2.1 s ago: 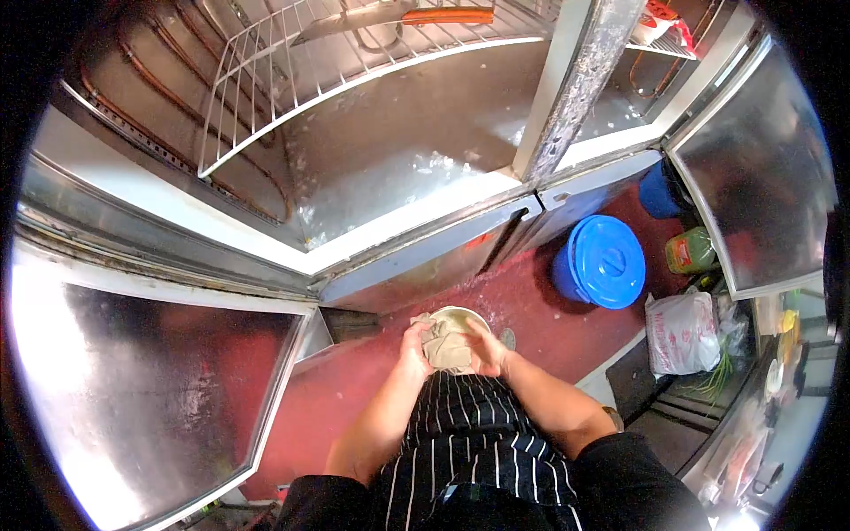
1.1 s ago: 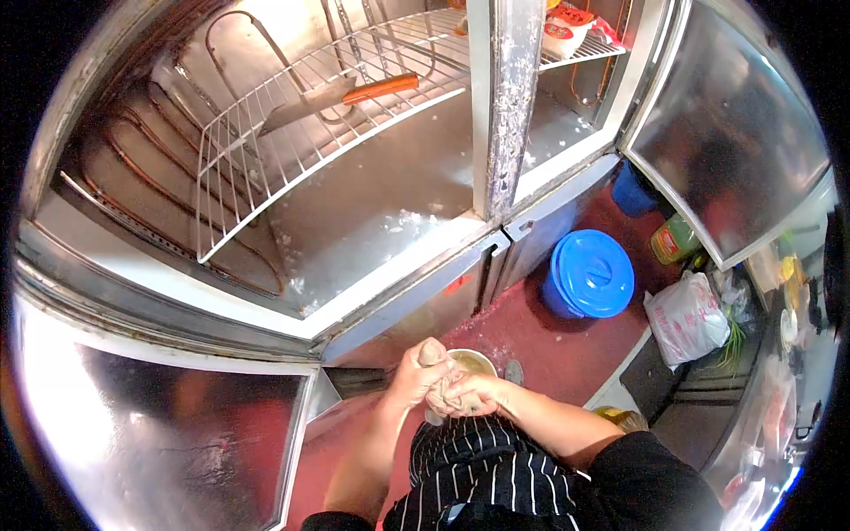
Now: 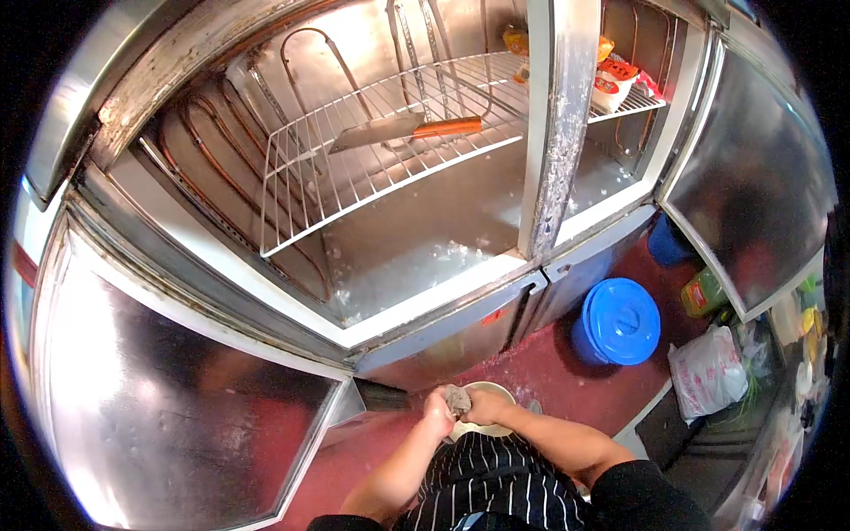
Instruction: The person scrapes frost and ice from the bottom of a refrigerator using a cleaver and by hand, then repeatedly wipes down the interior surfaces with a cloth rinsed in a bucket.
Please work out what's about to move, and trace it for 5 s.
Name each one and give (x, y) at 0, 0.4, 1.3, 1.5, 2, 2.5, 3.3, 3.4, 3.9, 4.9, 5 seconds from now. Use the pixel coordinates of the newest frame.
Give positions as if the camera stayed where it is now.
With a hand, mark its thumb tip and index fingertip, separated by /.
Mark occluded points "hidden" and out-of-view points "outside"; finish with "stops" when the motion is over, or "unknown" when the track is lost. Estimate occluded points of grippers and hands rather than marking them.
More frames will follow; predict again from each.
beige cleaning cloth: (457, 401) (455, 400) (461, 410) (461, 408) (470, 388) (467, 360) (427, 231) (431, 239) (394, 248) (352, 298) (352, 297)
left hand: (441, 383)/(454, 387) (427, 372)/(457, 369) (452, 383)/(456, 395) (448, 384)/(454, 396) (451, 379)/(456, 383) (448, 340)/(457, 346) (370, 305)/(364, 307) (370, 305)/(364, 306) (370, 306)/(364, 307) (371, 300)/(336, 292) (373, 299)/(337, 291)
right hand: (464, 421)/(462, 399) (482, 396)/(434, 406) (460, 423)/(464, 404) (460, 425)/(463, 406) (470, 407)/(481, 385) (470, 357)/(470, 354) (431, 208)/(428, 206) (426, 224)/(422, 210) (393, 242)/(389, 242) (357, 306)/(344, 296) (370, 308)/(351, 304)

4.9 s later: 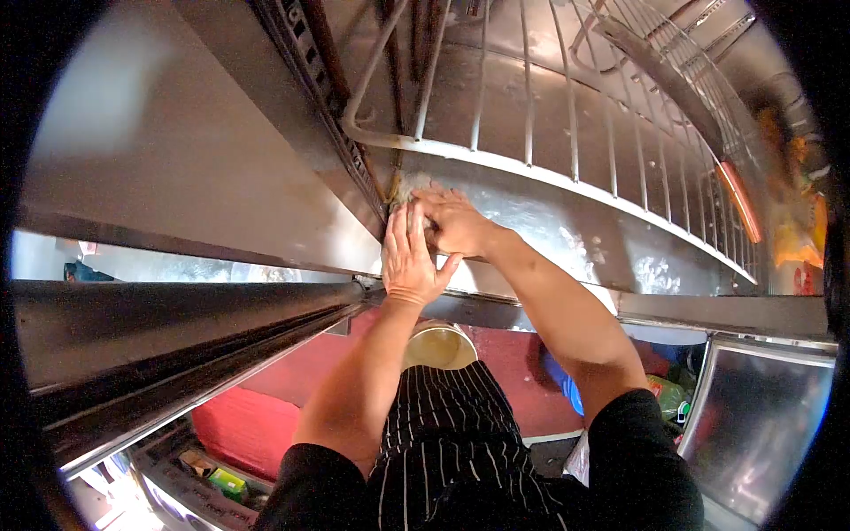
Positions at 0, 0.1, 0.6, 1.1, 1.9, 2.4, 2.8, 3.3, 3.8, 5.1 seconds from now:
beige cleaning cloth: (422, 212) (425, 214) (522, 244) (554, 219) (495, 316) (490, 397) (474, 383) (464, 408) (476, 448) (486, 487)
left hand: (454, 248)/(413, 203) (459, 250)/(415, 203) (444, 243)/(429, 218) (446, 244)/(433, 219) (448, 245)/(436, 222) (462, 352)/(466, 340) (472, 378)/(481, 377) (456, 378)/(460, 377) (498, 443)/(511, 430) (477, 478)/(495, 477)
right hand: (425, 231)/(412, 201) (440, 247)/(416, 221) (537, 267)/(525, 235) (559, 240)/(561, 211) (503, 339)/(487, 323) (493, 409)/(489, 381) (467, 400)/(482, 376) (472, 412)/(452, 402) (470, 456)/(453, 444) (503, 491)/(459, 477)

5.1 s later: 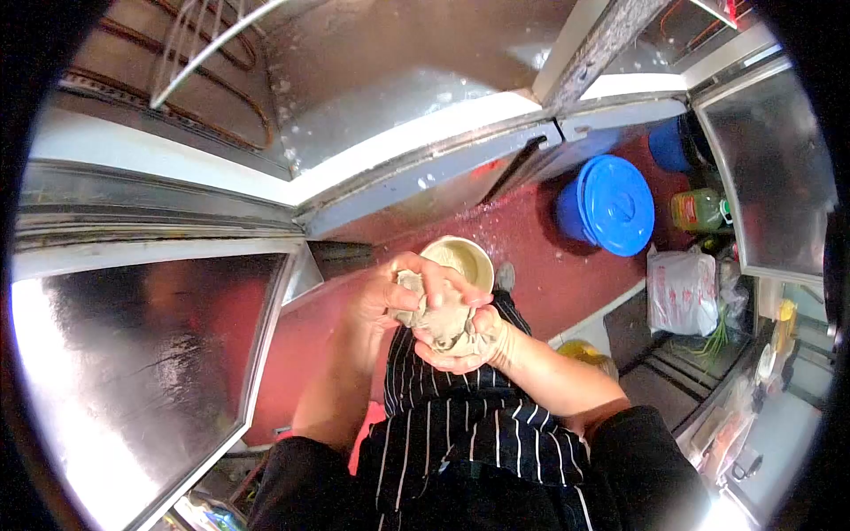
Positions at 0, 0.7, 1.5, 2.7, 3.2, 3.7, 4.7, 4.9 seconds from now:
beige cleaning cloth: (444, 319) (445, 298) (448, 272) (680, 63) (631, 43) (572, 12) (480, 19) (524, 1)
left hand: (403, 299)/(439, 296) (439, 265)/(439, 285) (431, 248)/(435, 249) (456, 88)/(455, 89) (467, 105)/(448, 102) (465, 101)/(442, 98) (475, 100)/(448, 93) (476, 103)/(448, 95)
right hand: (476, 320)/(416, 324) (438, 310)/(449, 294) (452, 288)/(464, 257) (685, 73)/(695, 66) (632, 59)/(630, 48) (592, 21)/(586, 12) (490, 21)/(478, 13) (546, 6)/outside

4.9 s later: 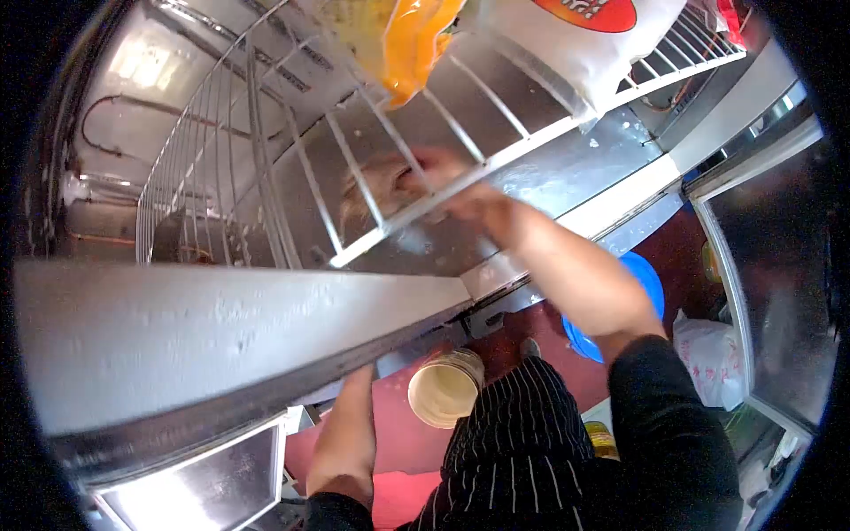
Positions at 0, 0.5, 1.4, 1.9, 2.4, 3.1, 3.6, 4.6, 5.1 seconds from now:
beige cleaning cloth: (379, 192) (490, 211) (540, 317) (338, 325) (279, 322) (258, 352) (264, 341) (375, 439) (398, 450)
left hand: (374, 319)/(354, 307) (356, 320)/(348, 319) (410, 471)/(412, 470) (394, 467)/(398, 466) (409, 492)/(414, 490) (428, 495)/(433, 492) (410, 494)/(414, 490) (366, 439)/(377, 427) (378, 443)/(385, 432)
right hand: (408, 183)/(394, 166) (502, 227)/(489, 207) (547, 308)/(527, 271) (348, 337)/(350, 314) (290, 346)/(289, 320) (271, 366)/(263, 355) (256, 341)/(252, 323) (382, 448)/(372, 429) (386, 440)/(385, 445)

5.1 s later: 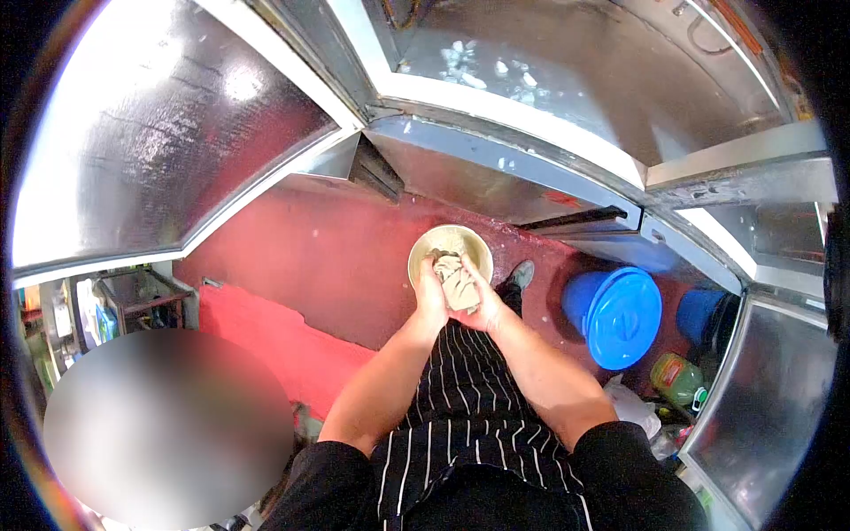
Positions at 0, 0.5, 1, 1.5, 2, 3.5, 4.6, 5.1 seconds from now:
beige cleaning cloth: (456, 281) (458, 299) (459, 281) (445, 286) (441, 287) (613, 77) (444, 46) (491, 61)
left hand: (431, 256)/(452, 250) (458, 268)/(478, 265) (466, 254)/(460, 262) (438, 252)/(437, 265) (430, 254)/(432, 258) (371, 330)/(362, 328) (390, 348)/(389, 349) (398, 352)/(397, 351)
right hand: (464, 258)/(441, 265) (464, 318)/(437, 309) (430, 301)/(434, 295) (434, 299)/(445, 282) (436, 303)/(449, 278) (621, 78)/(645, 71) (475, 65)/(448, 32) (518, 82)/(492, 74)

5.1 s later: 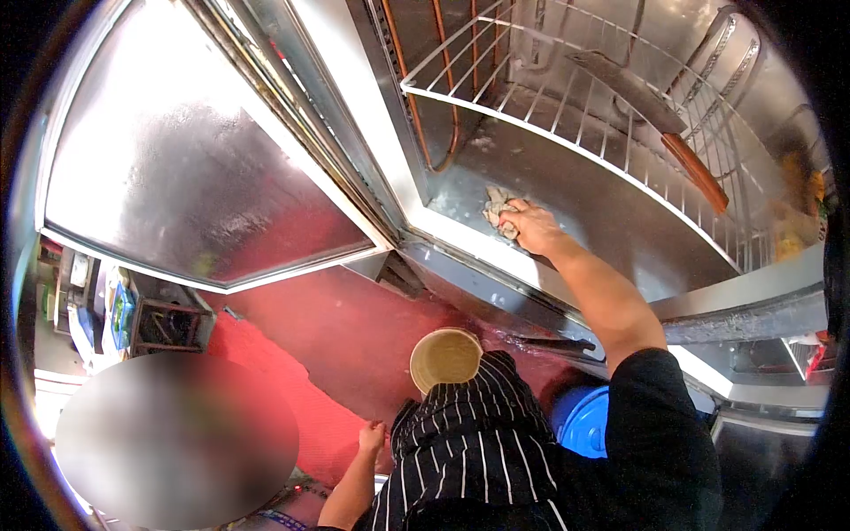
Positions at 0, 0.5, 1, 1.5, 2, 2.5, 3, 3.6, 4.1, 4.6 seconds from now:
beige cleaning cloth: (501, 211) (548, 212) (495, 209) (480, 221) (526, 249) (460, 359) (455, 373) (435, 381) (432, 387) (440, 405)
left hand: (384, 424)/(384, 424) (382, 425)/(383, 423) (384, 427)/(385, 428) (383, 427)/(384, 427) (371, 427)/(372, 426) (369, 407)/(369, 410) (385, 397)/(385, 390) (418, 379)/(431, 373) (419, 373)/(435, 371) (422, 408)/(439, 387)
right hand: (519, 232)/(499, 223) (548, 223)/(544, 202) (503, 226)/(482, 203) (485, 245)/(471, 227) (524, 260)/(514, 233) (454, 343)/(453, 340) (449, 363)/(451, 363) (453, 384)/(459, 374) (438, 374)/(425, 374) (425, 413)/(431, 416)

